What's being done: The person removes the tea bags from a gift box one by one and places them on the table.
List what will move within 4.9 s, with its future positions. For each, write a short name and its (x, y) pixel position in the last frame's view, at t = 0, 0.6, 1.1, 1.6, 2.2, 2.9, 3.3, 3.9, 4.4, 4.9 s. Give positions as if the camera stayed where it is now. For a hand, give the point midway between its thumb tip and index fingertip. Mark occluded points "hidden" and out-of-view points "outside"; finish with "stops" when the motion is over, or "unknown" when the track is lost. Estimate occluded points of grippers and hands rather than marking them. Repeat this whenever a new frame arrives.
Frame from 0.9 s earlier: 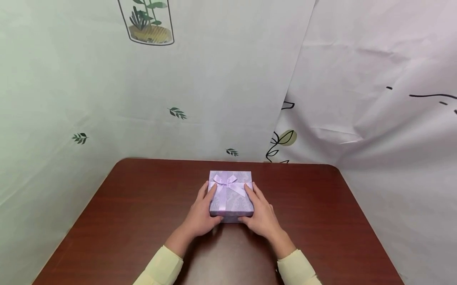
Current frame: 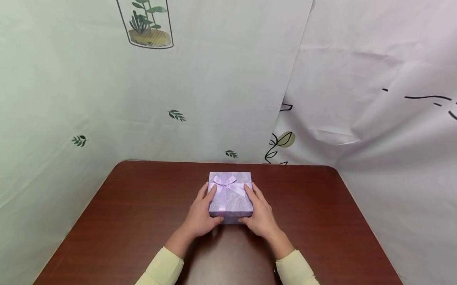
purple gift box lid with bow: (231, 192) (231, 191) (231, 189) (231, 188) (231, 186) (230, 181) (223, 181) (206, 182) (191, 182) (179, 184)
left hand: (216, 204) (216, 201) (215, 199) (215, 199) (217, 197) (215, 190) (209, 190) (191, 192) (176, 192) (162, 193)
right hand: (239, 204) (237, 203) (237, 201) (236, 199) (237, 197) (237, 190) (231, 190) (216, 191) (201, 191) (188, 192)

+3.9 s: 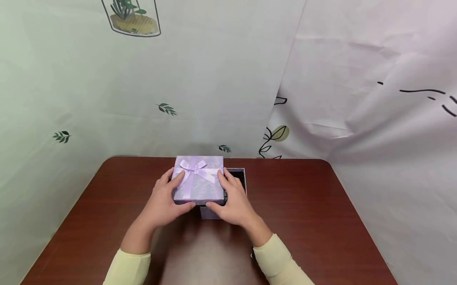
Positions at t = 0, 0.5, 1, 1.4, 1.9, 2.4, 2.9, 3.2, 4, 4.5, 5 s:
purple gift box lid with bow: (199, 179) (183, 179) (170, 182) (161, 183) (153, 186) (154, 189) (156, 195) (159, 196) stops
left hand: (184, 189) (168, 190) (153, 191) (146, 193) (137, 197) (137, 200) (139, 205) (141, 205) (143, 208) stops
right hand: (209, 188) (194, 188) (180, 190) (171, 192) (162, 196) (161, 199) (162, 205) (163, 206) (168, 208) stops

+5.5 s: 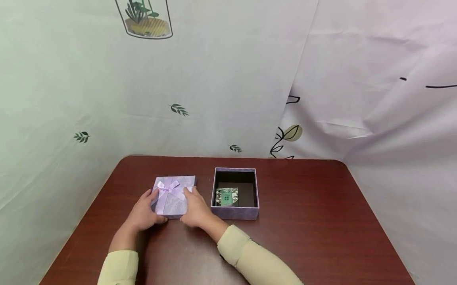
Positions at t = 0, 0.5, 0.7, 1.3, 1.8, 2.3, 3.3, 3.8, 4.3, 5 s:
left hand: (156, 206) (155, 201) (156, 196) (171, 191) (187, 189) (199, 187) (220, 191) stops
right hand: (178, 205) (177, 197) (178, 194) (191, 186) (207, 181) (220, 180) (231, 182) (230, 185) (227, 190) (224, 195)

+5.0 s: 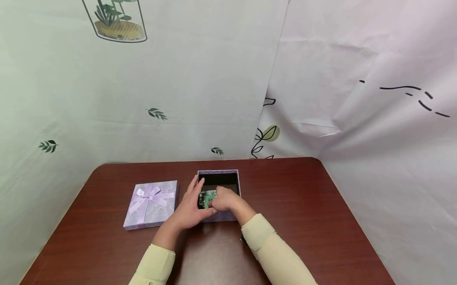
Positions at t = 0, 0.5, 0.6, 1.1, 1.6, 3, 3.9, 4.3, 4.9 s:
green tea bag: (208, 199) (206, 200) (206, 200) (207, 200) (207, 199) (206, 198) (207, 198) (208, 196) (214, 192)
right hand: (208, 198) (208, 197) (209, 195) (213, 194) (215, 195) (209, 192) (208, 194) (209, 190) (218, 185)

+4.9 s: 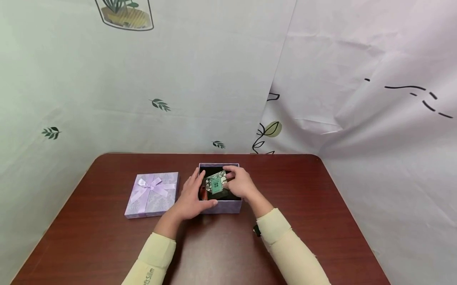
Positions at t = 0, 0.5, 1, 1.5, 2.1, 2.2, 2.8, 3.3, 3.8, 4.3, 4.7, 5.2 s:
green tea bag: (216, 184) (225, 179) (240, 173) (251, 175) (258, 176) (258, 177) stops
right hand: (219, 178) (230, 175) (247, 174) (258, 176) (262, 177) (262, 177) (264, 178) (265, 178) (268, 177) (263, 170) (254, 168) (244, 169)

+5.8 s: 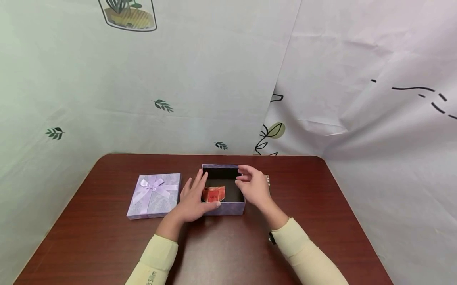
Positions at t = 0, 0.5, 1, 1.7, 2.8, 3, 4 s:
red tea bag: (214, 195) (214, 195) (214, 195) (215, 194) (213, 191) (213, 190) (214, 185)
right hand: (233, 175) (224, 185) (220, 192) (219, 195) (211, 195) (210, 195) (215, 188)

